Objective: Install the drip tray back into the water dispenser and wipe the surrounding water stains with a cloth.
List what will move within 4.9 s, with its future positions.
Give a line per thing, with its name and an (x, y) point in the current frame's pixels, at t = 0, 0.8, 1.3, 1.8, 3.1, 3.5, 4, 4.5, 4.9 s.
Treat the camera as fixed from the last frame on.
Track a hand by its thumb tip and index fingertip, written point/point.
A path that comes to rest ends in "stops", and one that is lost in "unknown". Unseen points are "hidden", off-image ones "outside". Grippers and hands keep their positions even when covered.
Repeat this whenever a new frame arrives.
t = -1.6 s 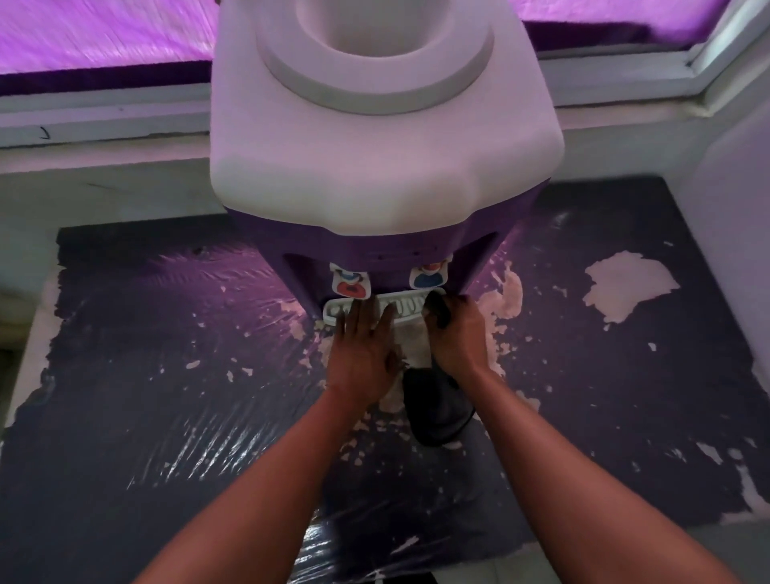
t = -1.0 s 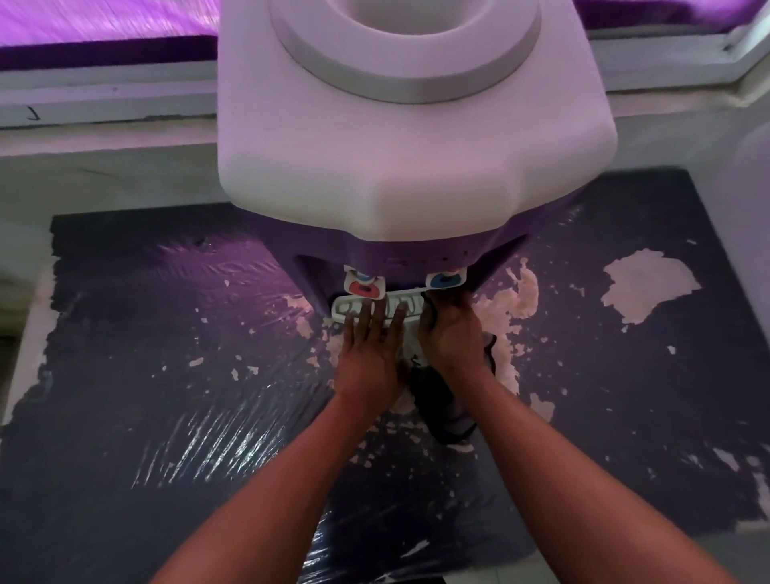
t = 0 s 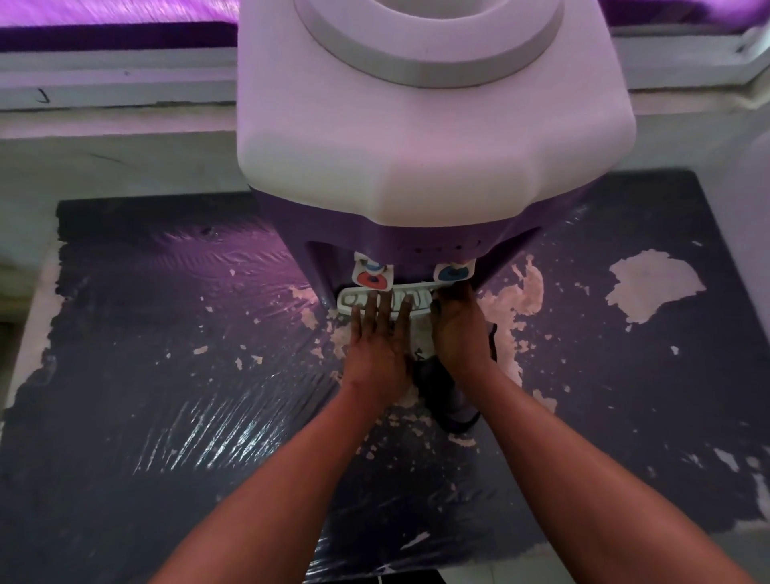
dark grey cloth: (445, 391) (444, 389) (441, 390) (428, 390) (417, 390) (418, 389) (411, 388) (438, 354) (399, 365)
left hand: (414, 352)/(404, 297) (389, 330)/(386, 301) (387, 352)/(381, 304) (389, 356)/(381, 306) (391, 358)/(379, 305) (388, 362)/(376, 306) (392, 354)/(376, 304) (374, 351)/(366, 301) (382, 344)/(375, 302)
right hand: (445, 301)/(439, 293) (424, 305)/(425, 296) (426, 304)/(425, 301) (411, 302)/(414, 288) (394, 312)/(399, 299) (397, 302)/(402, 298) (393, 306)/(396, 304) (387, 304)/(388, 296) (408, 311)/(398, 298)

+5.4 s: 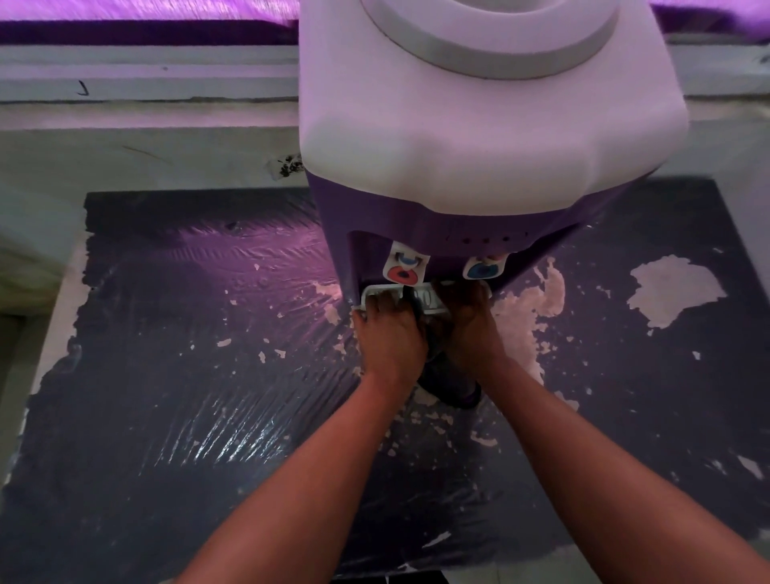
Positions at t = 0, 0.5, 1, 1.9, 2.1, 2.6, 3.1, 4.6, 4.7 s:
dark grey cloth: (440, 367) (443, 367) (438, 369) (433, 367) (432, 364) (431, 364) (423, 361) (409, 356) (405, 369)
left hand: (413, 320)/(402, 307) (415, 324)/(408, 304) (409, 317)/(410, 309) (402, 315)/(403, 305) (394, 305)/(392, 294) (405, 311)/(398, 299) (381, 311)/(380, 293) (395, 344)/(397, 318) (393, 352)/(401, 326)
right hand: (430, 308)/(437, 288) (436, 315)/(439, 282) (432, 314)/(437, 280) (429, 314)/(437, 280) (429, 314)/(437, 280) (429, 314)/(436, 279) (429, 313)/(437, 279) (417, 380)/(415, 336) (400, 392)/(403, 349)

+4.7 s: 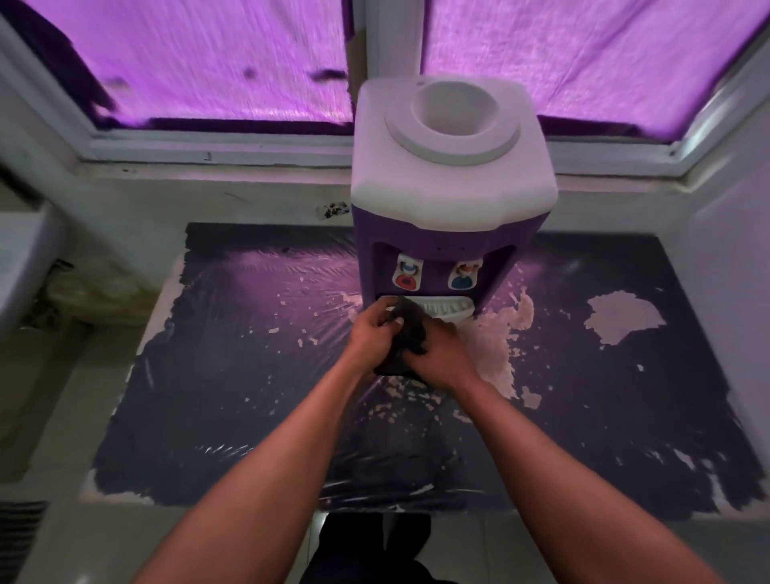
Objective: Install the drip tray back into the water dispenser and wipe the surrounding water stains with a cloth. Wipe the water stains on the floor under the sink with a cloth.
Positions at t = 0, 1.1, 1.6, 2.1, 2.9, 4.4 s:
dark grey cloth: (403, 337) outside outside outside (82, 389) (226, 431)
left hand: (395, 325)/(402, 308) outside outside outside (51, 387)/(47, 382) (209, 416)/(207, 404)
right hand: (398, 350)/(402, 327) outside outside (8, 327)/(10, 317) (115, 384)/(120, 385) (217, 429)/(230, 416)

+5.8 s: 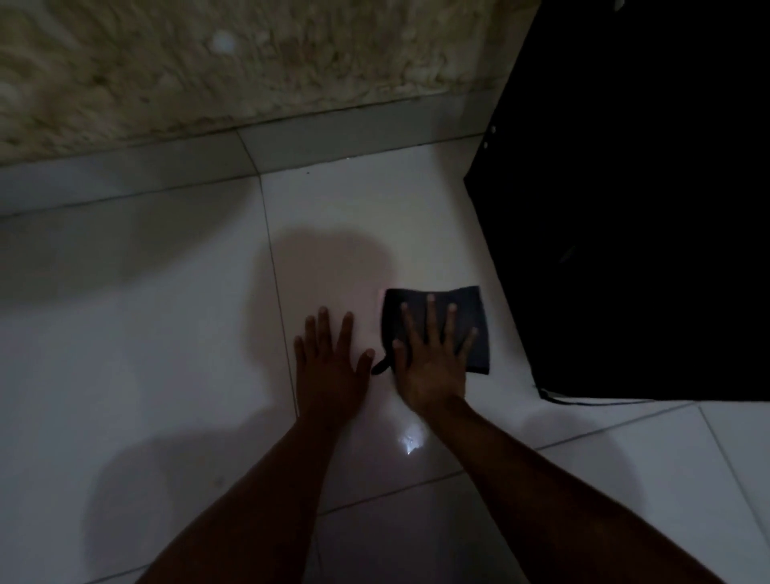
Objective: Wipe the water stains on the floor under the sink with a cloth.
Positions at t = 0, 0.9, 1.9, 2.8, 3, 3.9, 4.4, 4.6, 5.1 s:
dark grey cloth: (434, 328) (390, 247) (374, 240) (301, 273) (255, 317) (364, 346) (326, 348) (296, 392) (240, 364)
left hand: (366, 352)/(345, 319) (352, 305)/(331, 275) (340, 312)/(313, 276) (254, 355)/(226, 326) (222, 371)/(195, 348) (272, 384)/(242, 354) (240, 406)/(206, 383) (202, 433)/(171, 415) (182, 440)/(143, 429)
right hand: (400, 341)/(410, 305) (367, 277)/(371, 235) (348, 265)/(355, 221) (281, 293)/(280, 261) (239, 347)/(229, 316) (345, 375)/(351, 328) (310, 377)/(312, 332) (278, 429)/(279, 379) (233, 404)/(218, 366)

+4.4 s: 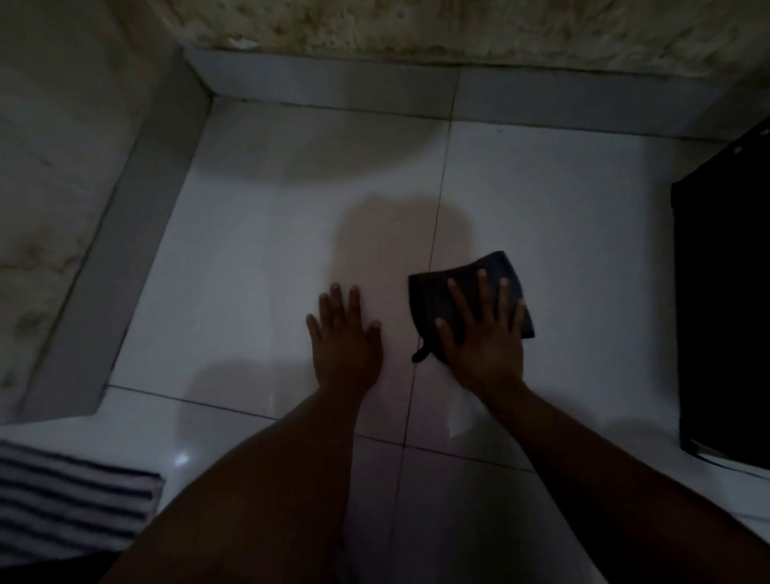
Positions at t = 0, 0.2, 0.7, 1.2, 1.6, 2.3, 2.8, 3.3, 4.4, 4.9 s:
dark grey cloth: (468, 302) (427, 330) (384, 286) (501, 324) (450, 420) (537, 437) (415, 367) (387, 260) (555, 321) (539, 331)
left hand: (374, 323)/(351, 291) (336, 332)/(315, 306) (322, 329)/(291, 308) (386, 319)/(351, 294) (395, 326)/(365, 294) (402, 345)/(373, 312) (383, 337)/(363, 303) (376, 292)/(358, 261) (474, 314)/(463, 276) (508, 335)/(487, 321)
right hand: (443, 323)/(459, 282) (401, 356)/(415, 313) (368, 318)/(365, 281) (482, 349)/(488, 306) (434, 459)/(428, 408) (510, 466)/(519, 414) (390, 402)/(389, 355) (372, 295)/(366, 259) (523, 334)/(544, 296) (569, 317)/(578, 324)

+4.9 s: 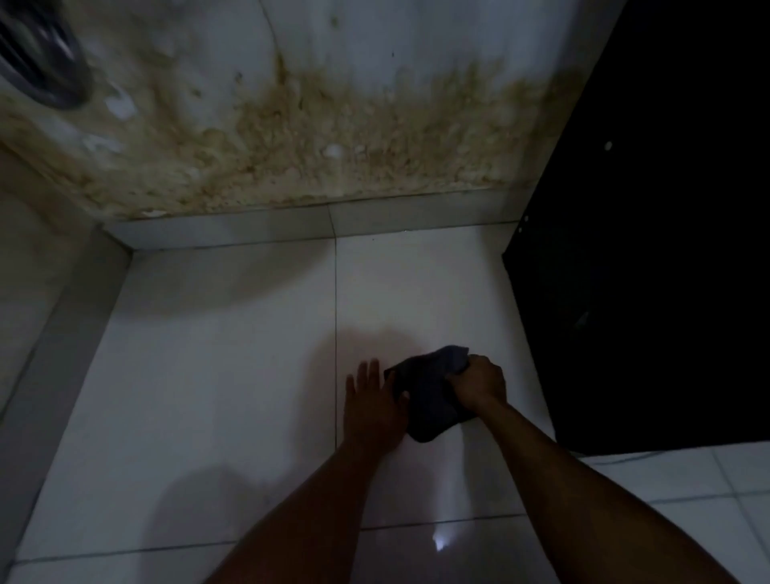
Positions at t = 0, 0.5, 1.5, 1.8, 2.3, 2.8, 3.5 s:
dark grey cloth: (431, 389) (430, 321) outside hidden hidden hidden hidden
left hand: (401, 399)/(390, 391) (405, 256)/(429, 278) outside/(474, 20) unknown
right hand: (447, 371)/(459, 375) (401, 273)/(394, 277) outside unknown

